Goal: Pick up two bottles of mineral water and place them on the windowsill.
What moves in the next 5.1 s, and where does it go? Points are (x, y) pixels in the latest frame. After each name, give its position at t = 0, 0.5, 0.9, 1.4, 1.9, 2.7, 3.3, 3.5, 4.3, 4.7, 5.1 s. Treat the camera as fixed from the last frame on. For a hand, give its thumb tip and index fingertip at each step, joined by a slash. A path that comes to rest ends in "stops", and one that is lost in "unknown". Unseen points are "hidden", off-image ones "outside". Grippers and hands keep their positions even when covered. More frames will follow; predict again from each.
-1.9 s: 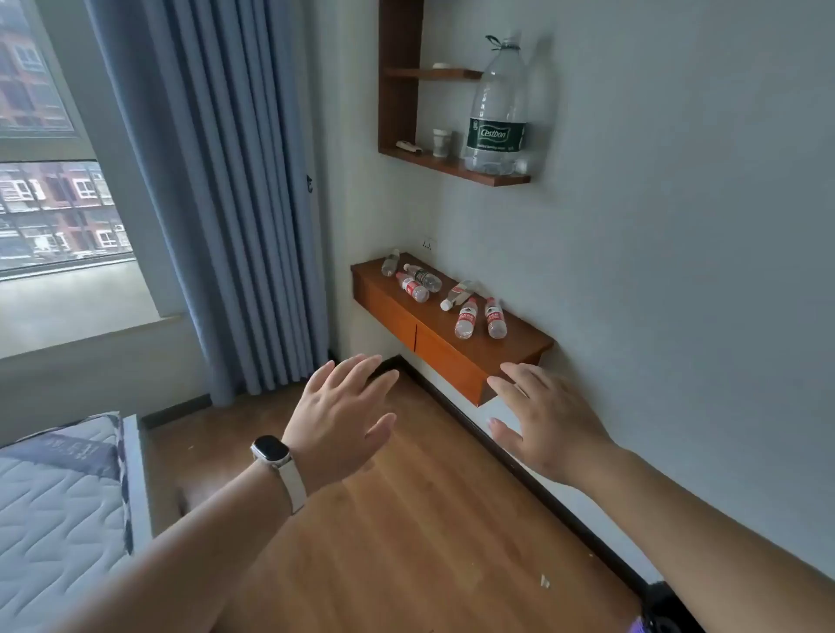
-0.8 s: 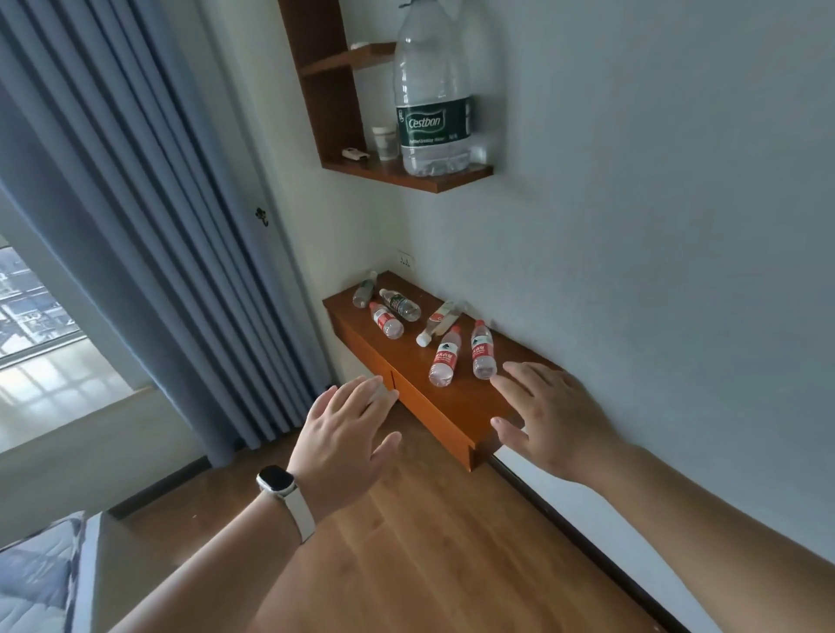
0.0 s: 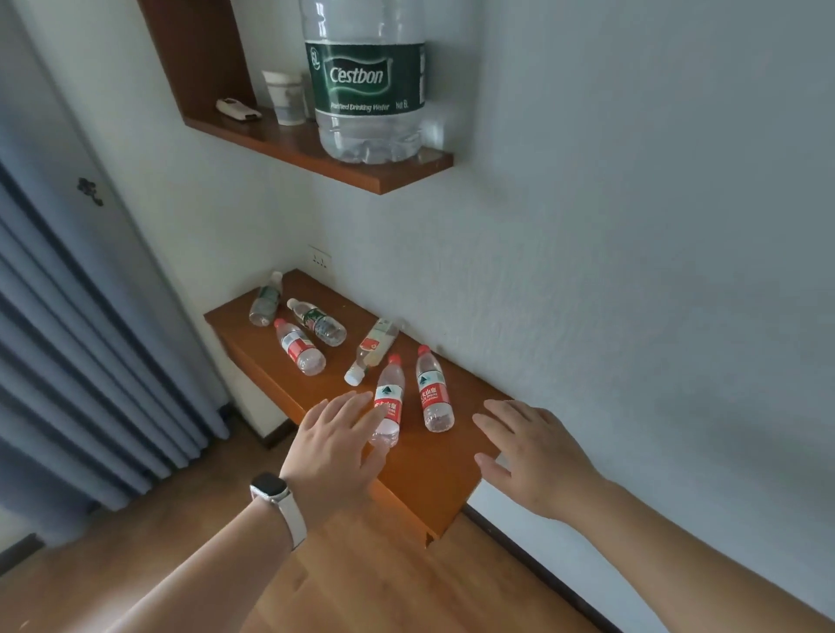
clear water bottle with red cap and red label: (389, 402) (389, 402) (389, 402) (390, 397) (391, 404) (364, 374) (282, 389) (211, 423) outside outside outside
clear water bottle with red cap and red label: (433, 390) (433, 390) (433, 390) (432, 385) (432, 390) (411, 359) (336, 372) (279, 397) outside outside outside
left hand: (389, 442)/(384, 410) (364, 400)/(361, 376) (383, 388)/(376, 376) (396, 386)/(378, 383) (403, 394)/(380, 396) (378, 367)/(359, 369) (296, 388)/(280, 390) (225, 426)/(210, 425) outside outside outside
right hand: (480, 455)/(484, 429) (409, 397)/(416, 374) (422, 380)/(429, 366) (428, 381)/(441, 374) (420, 388)/(434, 385) (404, 359)/(412, 349) (328, 377)/(331, 362) (267, 405)/(274, 388) outside outside outside

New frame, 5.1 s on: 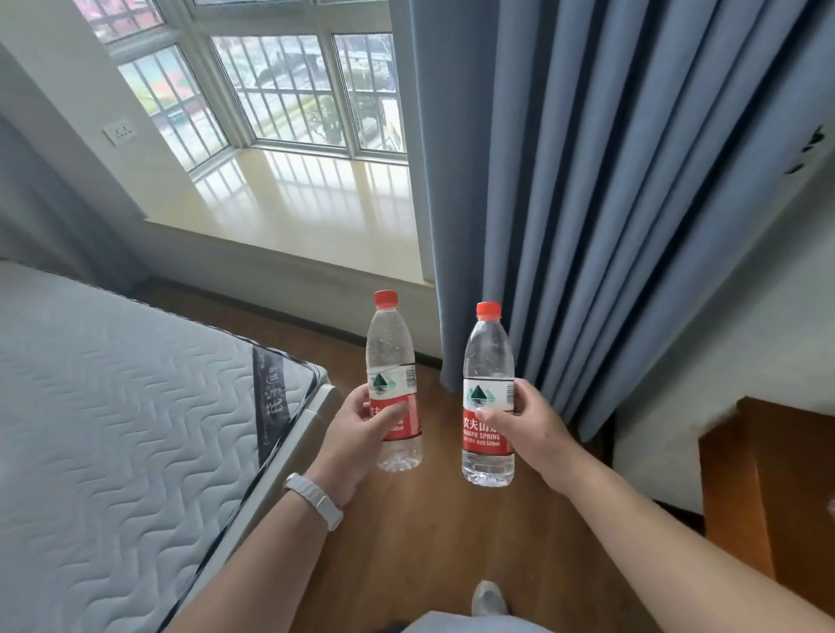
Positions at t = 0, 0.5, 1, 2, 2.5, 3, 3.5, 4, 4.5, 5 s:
clear water bottle with red cap and red label: (393, 384) (376, 324) (279, 245) (266, 168) (272, 122) (238, 128) (163, 126) (138, 124) (135, 111) (152, 100)
clear water bottle with red cap and red label: (488, 397) (452, 336) (368, 263) (333, 186) (327, 153) (293, 149) (227, 130) (198, 131) (188, 130) (201, 119)
left hand: (408, 407)/(395, 387) (394, 359)/(383, 346) (314, 284)/(310, 276) (282, 205)/(277, 208) (282, 159)/(277, 163) (253, 163)/(250, 167) (188, 157)/(185, 162) (161, 155)/(158, 158) (150, 139)/(146, 144) (165, 129)/(162, 131)
right hand: (477, 414)/(484, 390) (442, 353)/(451, 340) (369, 279)/(381, 269) (330, 202)/(340, 199) (323, 168)/(330, 166) (294, 164)/(298, 162) (232, 145)/(237, 143) (199, 141)/(209, 147) (191, 143)/(195, 143) (201, 131)/(208, 133)

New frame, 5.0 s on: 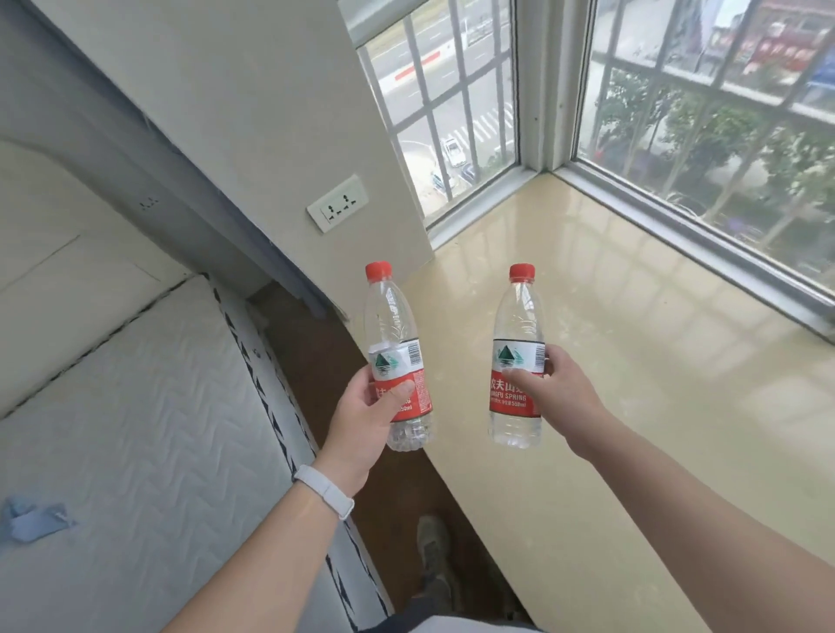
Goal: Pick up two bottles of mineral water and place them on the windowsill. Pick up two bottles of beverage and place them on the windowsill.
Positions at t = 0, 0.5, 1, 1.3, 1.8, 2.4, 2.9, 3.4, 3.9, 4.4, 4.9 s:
clear water bottle with red cap and red label: (397, 360) (409, 279) (409, 231) (444, 217) (530, 201) (583, 192) (604, 194) stops
clear water bottle with red cap and red label: (518, 358) (515, 313) (468, 252) (490, 238) (580, 223) (635, 210) (645, 211) (637, 216) stops
left hand: (409, 384)/(400, 362) (414, 299)/(410, 282) (398, 243)/(400, 229) (432, 229)/(435, 216) (519, 217)/(519, 202) (572, 213)/(571, 192) (594, 213)/(590, 190) (578, 220)/(577, 196) (545, 208)/(556, 195) (489, 197)/(510, 183) (433, 237)/(484, 231)
right hand: (503, 371)/(515, 353) (496, 321)/(517, 308) (452, 256)/(472, 250) (470, 243)/(495, 237) (555, 226)/(586, 223) (610, 222)/(640, 211) (615, 223)/(649, 214) (611, 233)/(652, 221) (609, 229)/(634, 219) (565, 235)/(603, 221) (458, 288)/(513, 283)

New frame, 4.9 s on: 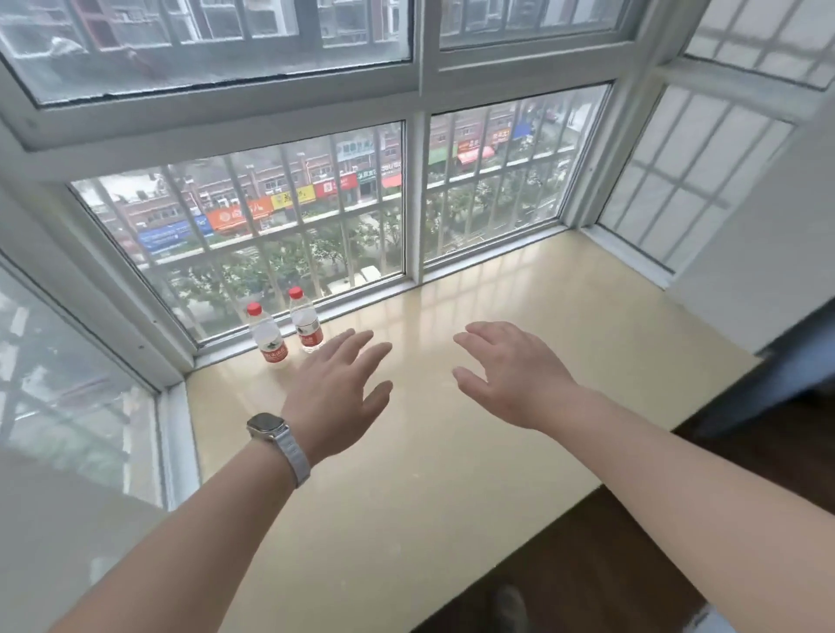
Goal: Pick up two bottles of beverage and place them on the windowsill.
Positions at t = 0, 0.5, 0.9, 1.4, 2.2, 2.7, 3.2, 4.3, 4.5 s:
left hand: (388, 382)/(383, 351) (582, 388)/(573, 354) (738, 349)/(718, 325) outside outside outside outside outside outside
right hand: (456, 367)/(456, 332) (658, 397)/(646, 365) (804, 368)/(799, 349) outside outside outside outside outside outside

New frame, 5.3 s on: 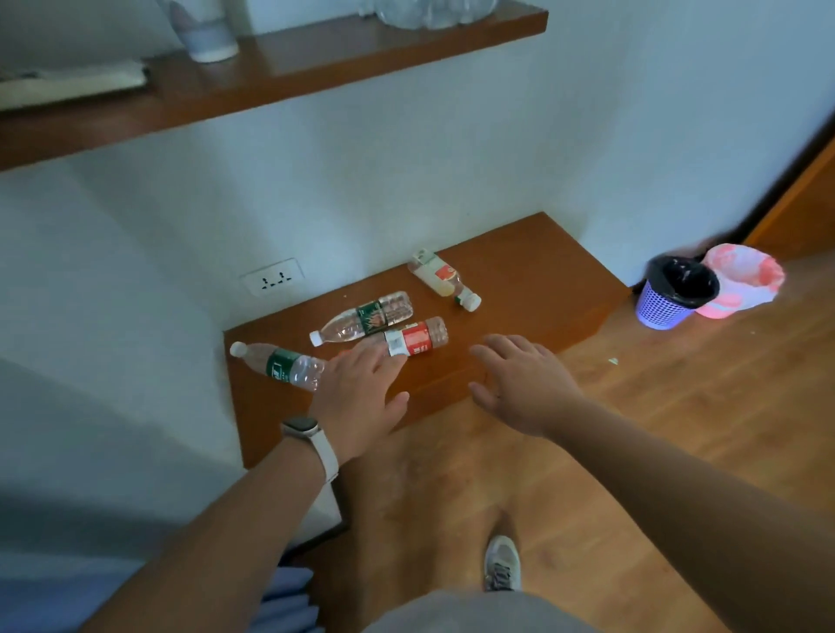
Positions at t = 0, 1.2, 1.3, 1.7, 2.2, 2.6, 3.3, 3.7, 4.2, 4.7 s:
clear water bottle with red cap and red label: (404, 341) (404, 341) (404, 341) (399, 343) (398, 339) (389, 327) (369, 407) (452, 528) outside outside
square beverage bottle with white cap and pale label: (442, 278) (442, 278) (442, 278) (438, 277) (443, 292) (430, 291) (392, 341) (416, 414) outside outside
left hand: (410, 391)/(402, 353) (422, 347)/(413, 327) (414, 346)/(406, 324) (407, 339)/(396, 314) (418, 341)/(390, 324) (404, 318)/(366, 314) (388, 382)/(356, 398) (467, 496)/(448, 517) outside outside
right hand: (465, 378)/(468, 340) (459, 294)/(457, 280) (454, 292)/(450, 275) (438, 280)/(436, 263) (427, 278)/(434, 255) (422, 279)/(419, 261) (399, 327)/(377, 312) (447, 419)/(406, 399) outside outside

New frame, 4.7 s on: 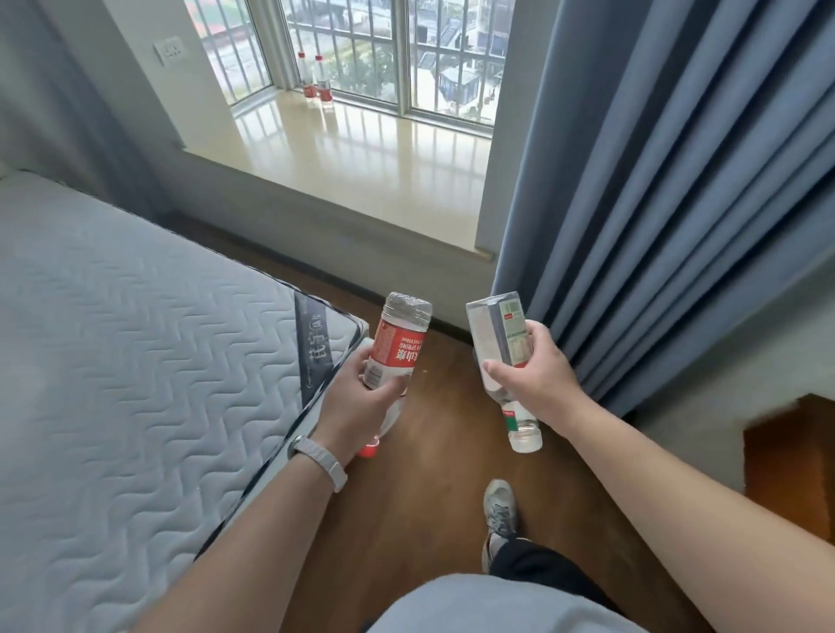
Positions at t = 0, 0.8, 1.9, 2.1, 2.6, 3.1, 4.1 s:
clear water bottle with red cap and red label: (390, 368) (489, 214) (340, 125) (331, 115) (305, 81) (260, 87) (189, 90)
square beverage bottle with white cap and pale label: (505, 365) (559, 219) (401, 106) (386, 100) (351, 75) (305, 62) (235, 73)
left hand: (410, 377)/(402, 355) (506, 213)/(489, 200) (349, 117)/(334, 116) (340, 107)/(325, 107) (313, 75)/(300, 73) (267, 80)/(255, 84) (195, 88)/(188, 87)
right hand: (487, 362)/(510, 326) (543, 226)/(553, 204) (394, 113)/(401, 97) (378, 104)/(385, 91) (344, 80)/(348, 71) (301, 72)/(302, 60) (234, 81)/(239, 72)

